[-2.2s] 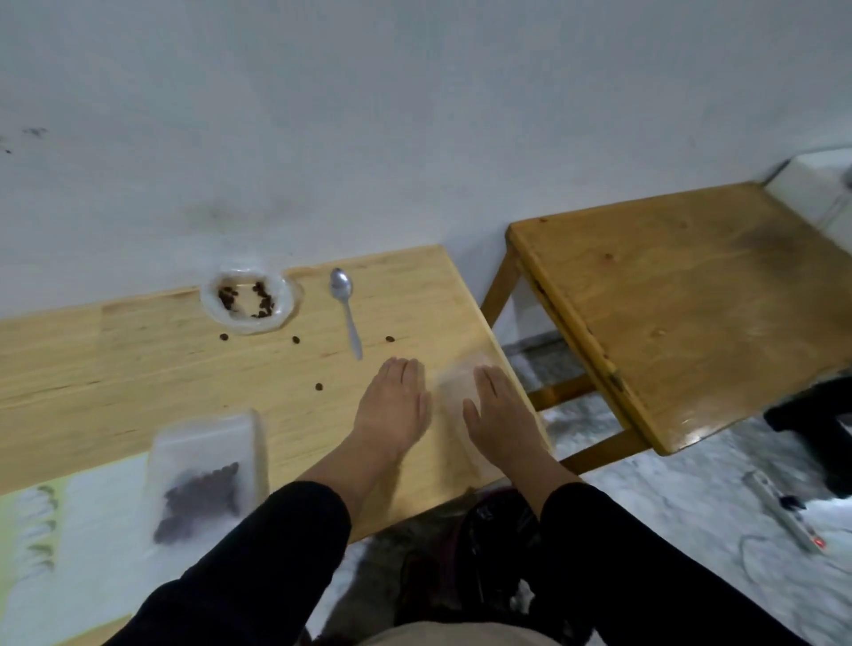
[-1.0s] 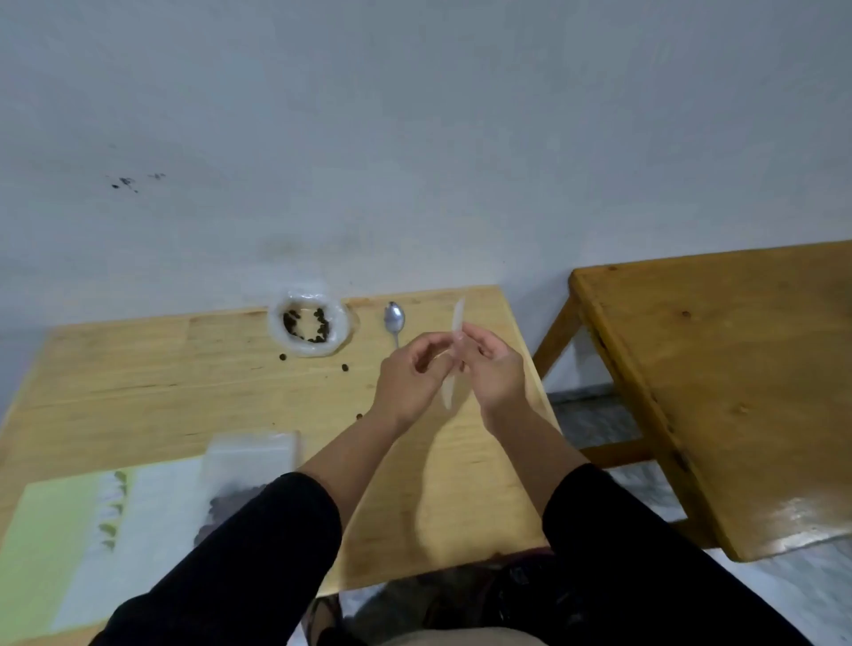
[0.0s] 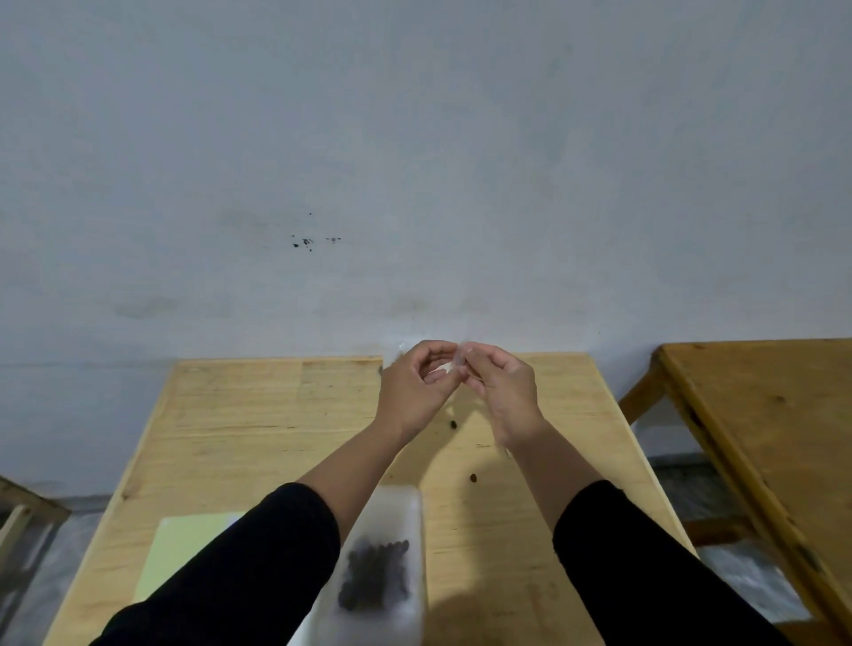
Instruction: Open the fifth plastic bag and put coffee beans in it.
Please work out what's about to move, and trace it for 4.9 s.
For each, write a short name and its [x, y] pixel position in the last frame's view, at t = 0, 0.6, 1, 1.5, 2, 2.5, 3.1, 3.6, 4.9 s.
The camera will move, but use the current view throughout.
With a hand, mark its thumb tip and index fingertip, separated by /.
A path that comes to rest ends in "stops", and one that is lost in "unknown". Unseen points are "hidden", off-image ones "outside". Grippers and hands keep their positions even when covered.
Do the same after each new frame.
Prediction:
translucent zip bag: [455, 364] [469, 353] [479, 352] [473, 355] [462, 372] [449, 377] [407, 397] [383, 398] [402, 363]
metal spoon: [516, 420] [516, 420] [516, 420] [516, 420] [516, 420] [516, 420] [504, 396] [503, 396] [458, 369]
left hand: [467, 362]/[459, 347] [461, 345]/[460, 337] [468, 340]/[474, 337] [449, 323]/[458, 319] [485, 413]/[461, 310] [472, 400]/[444, 341] [433, 397]/[389, 362] [414, 402]/[369, 369] [429, 362]/[403, 345]
right hand: [465, 351]/[460, 349] [469, 345]/[475, 331] [479, 335]/[476, 330] [496, 337]/[476, 328] [469, 352]/[454, 341] [472, 362]/[454, 354] [504, 423]/[501, 416] [510, 417]/[507, 416] [474, 375]/[460, 374]

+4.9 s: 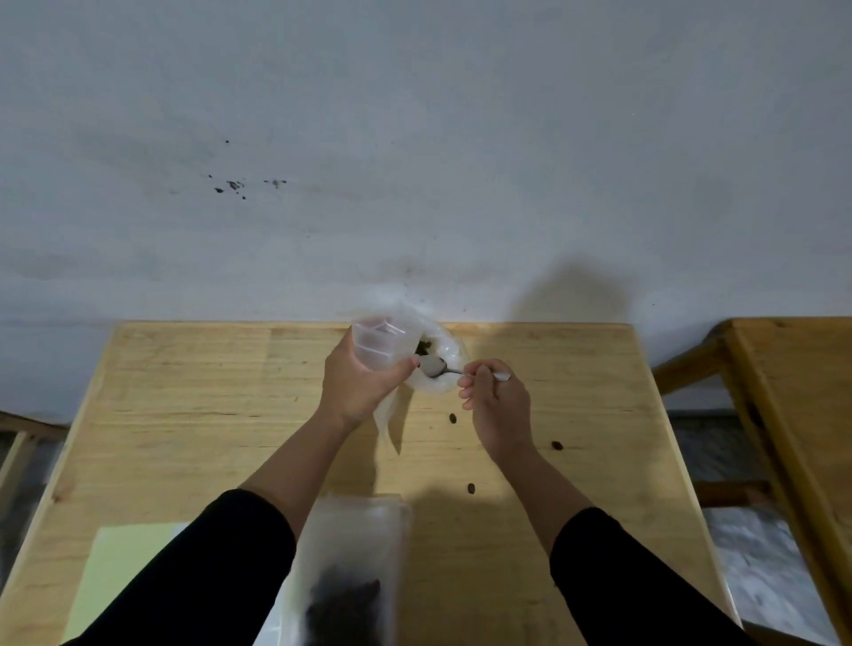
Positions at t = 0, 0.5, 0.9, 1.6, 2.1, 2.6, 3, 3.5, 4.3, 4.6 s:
translucent zip bag: [385, 361] [381, 370] [386, 374] [382, 376] [386, 378] [387, 374] [389, 375] [395, 382] [386, 377] [390, 375]
metal spoon: [461, 372] [460, 376] [477, 358] [490, 330] [455, 364] [487, 334] [458, 335] [476, 373] [481, 346] [488, 330]
left hand: [422, 359]/[391, 328] [416, 371]/[388, 335] [420, 383]/[391, 338] [411, 385]/[387, 341] [417, 387]/[395, 340] [420, 385]/[394, 339] [420, 386]/[396, 330] [428, 399]/[410, 333] [420, 390]/[403, 326] [423, 390]/[408, 328]
right hand: [483, 371]/[463, 373] [467, 377]/[457, 368] [505, 357]/[485, 354] [529, 317]/[500, 323] [474, 369]/[458, 366] [527, 330]/[502, 331] [493, 312]/[467, 326] [518, 358]/[494, 371] [520, 345]/[495, 345] [533, 321]/[504, 326]

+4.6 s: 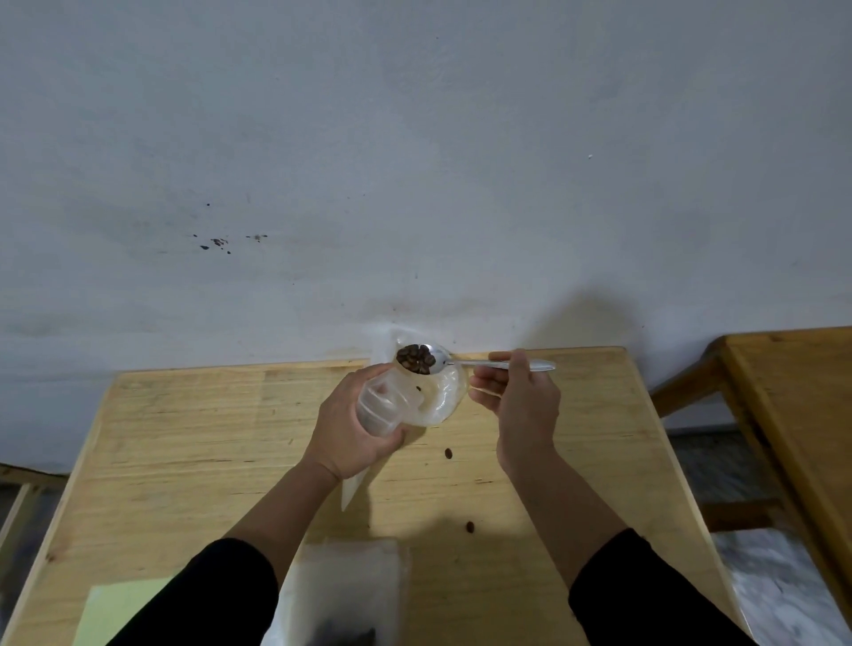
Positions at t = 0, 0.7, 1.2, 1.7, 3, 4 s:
translucent zip bag: [379, 414] [386, 417] [392, 423] [368, 413] [388, 440] [446, 464]
metal spoon: [473, 364] [479, 391] [454, 398] [461, 366] [522, 459] [497, 472]
left hand: [413, 428]/[395, 365] [418, 433]/[398, 367] [413, 445]/[403, 375] [403, 422]/[377, 362] [424, 462]/[391, 380] [502, 494]/[433, 394]
right hand: [518, 352]/[489, 359] [510, 373]/[483, 393] [478, 401]/[459, 399] [509, 359]/[478, 361] [530, 489]/[529, 479] [461, 429]/[455, 440]

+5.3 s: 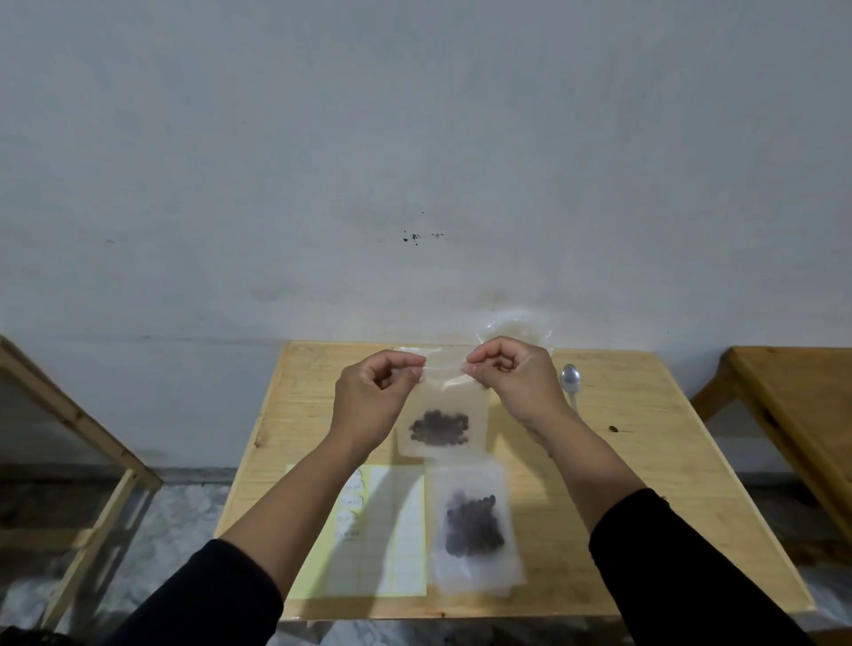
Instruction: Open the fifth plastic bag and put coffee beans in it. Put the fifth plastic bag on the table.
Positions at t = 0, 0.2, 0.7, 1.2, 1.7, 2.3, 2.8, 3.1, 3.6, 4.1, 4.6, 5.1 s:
translucent zip bag: [442, 405] [442, 403] [425, 425] [378, 436] [294, 470] [253, 521] [256, 511] [263, 498] [265, 494] [263, 493] [260, 488] [287, 468]
small white label: hidden hidden hidden hidden hidden hidden [315, 484] [281, 459] [285, 453] [282, 447] [280, 447] [306, 436]
left hand: [415, 367]/[423, 360] [416, 363]/[422, 357] [418, 378]/[419, 376] [375, 409]/[382, 398] [278, 447]/[283, 435] [245, 489]/[251, 481] [245, 480]/[252, 467] [255, 471]/[261, 450] [255, 464]/[263, 443] [255, 448]/[261, 438] [251, 437]/[252, 436] [284, 424]/[284, 419]
right hand: [463, 367]/[469, 362] [460, 360]/[463, 355] [423, 381]/[429, 378] [389, 382]/[392, 376] [372, 486]/[372, 486] [357, 528]/[358, 536] [312, 490]/[311, 497] [284, 459]/[285, 467] [282, 452]/[285, 456] [272, 458]/[269, 452] [264, 459]/[262, 441] [295, 446]/[294, 433]

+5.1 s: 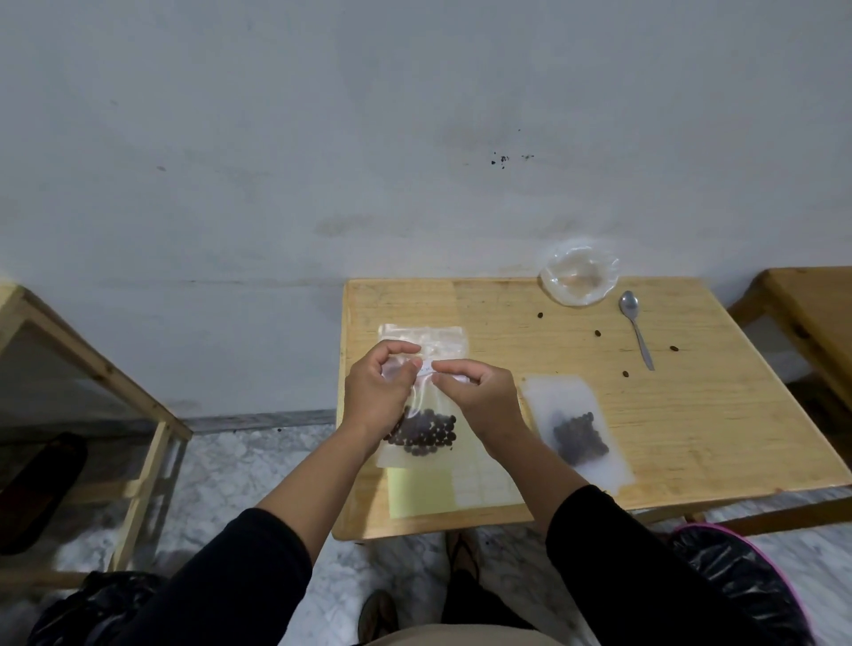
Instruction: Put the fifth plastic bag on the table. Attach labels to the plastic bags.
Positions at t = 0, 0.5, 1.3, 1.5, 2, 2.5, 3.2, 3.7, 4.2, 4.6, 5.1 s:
translucent zip bag: [422, 398] [444, 352] [439, 334] stops
translucent zip bag: [576, 434] [576, 434] [576, 434] [576, 434] [576, 434] [556, 431] [423, 462] [396, 478] [412, 446] [416, 420] [411, 397]
small white label: [426, 368] [441, 329] [438, 320] stops
small white label: hidden hidden hidden hidden hidden hidden hidden hidden [410, 402] [410, 378] [402, 359]
left hand: [417, 356]/[420, 351] [449, 319]/[434, 307] [426, 349]/[422, 342] [437, 345]/[430, 323] [539, 413]/[532, 377] [560, 429]/[546, 401] [428, 436]/[425, 413] [397, 448]/[394, 422] [411, 421]/[404, 388] [413, 393]/[411, 371] [391, 365]/[395, 351]
right hand: [436, 375]/[433, 363] [453, 342]/[450, 334] [453, 343]/[457, 321] [470, 370]/[475, 341] [573, 416]/[588, 388] [593, 429]/[604, 406] [482, 437]/[478, 428] [468, 438]/[467, 440] [417, 401]/[425, 401] [418, 376]/[424, 378] [408, 378]/[407, 369]

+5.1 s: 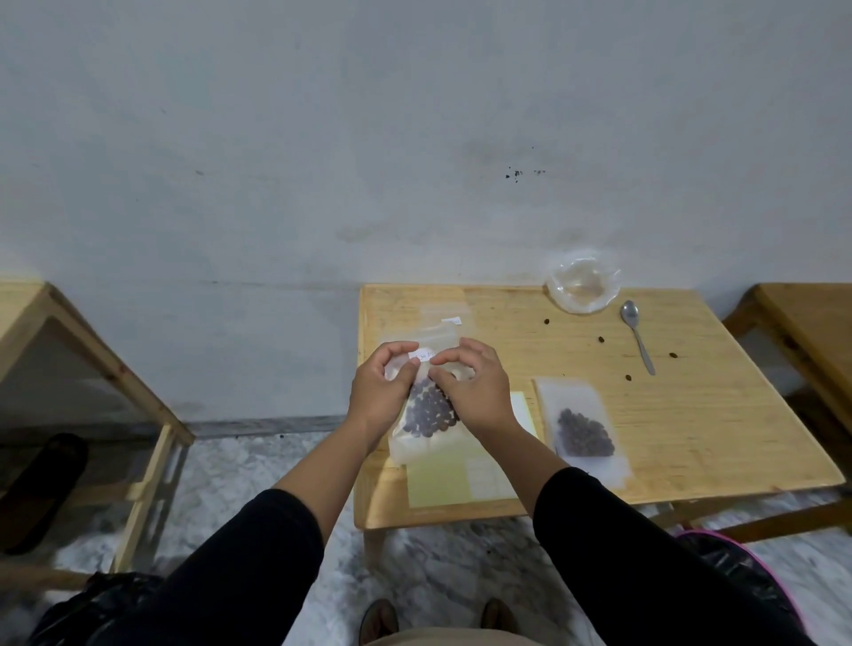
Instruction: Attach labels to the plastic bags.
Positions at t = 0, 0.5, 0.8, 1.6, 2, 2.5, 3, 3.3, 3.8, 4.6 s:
translucent zip bag: [429, 393] [440, 400] [439, 386] [446, 346] stops
translucent zip bag: [582, 430] [582, 430] [582, 430] [582, 430] [582, 430] [582, 430] [582, 427] [582, 428] [552, 404] [407, 443]
small white label: [423, 354] [435, 359] [443, 346] [445, 322] stops
left hand: [416, 358]/[420, 345] [436, 357]/[436, 343] [427, 333]/[435, 329] [429, 338]/[423, 330] [438, 343]/[425, 336] [479, 340]/[471, 317] [554, 421]/[545, 401] [564, 424]/[550, 403] [538, 393]/[525, 375] [409, 430]/[399, 401]
right hand: [432, 370]/[431, 361] [447, 355]/[444, 349] [449, 365]/[446, 360] [462, 338]/[459, 331] [470, 360]/[466, 350] [515, 366]/[521, 343] [599, 427]/[610, 414] [604, 430]/[608, 421] [567, 400]/[568, 379] [477, 420]/[479, 411]

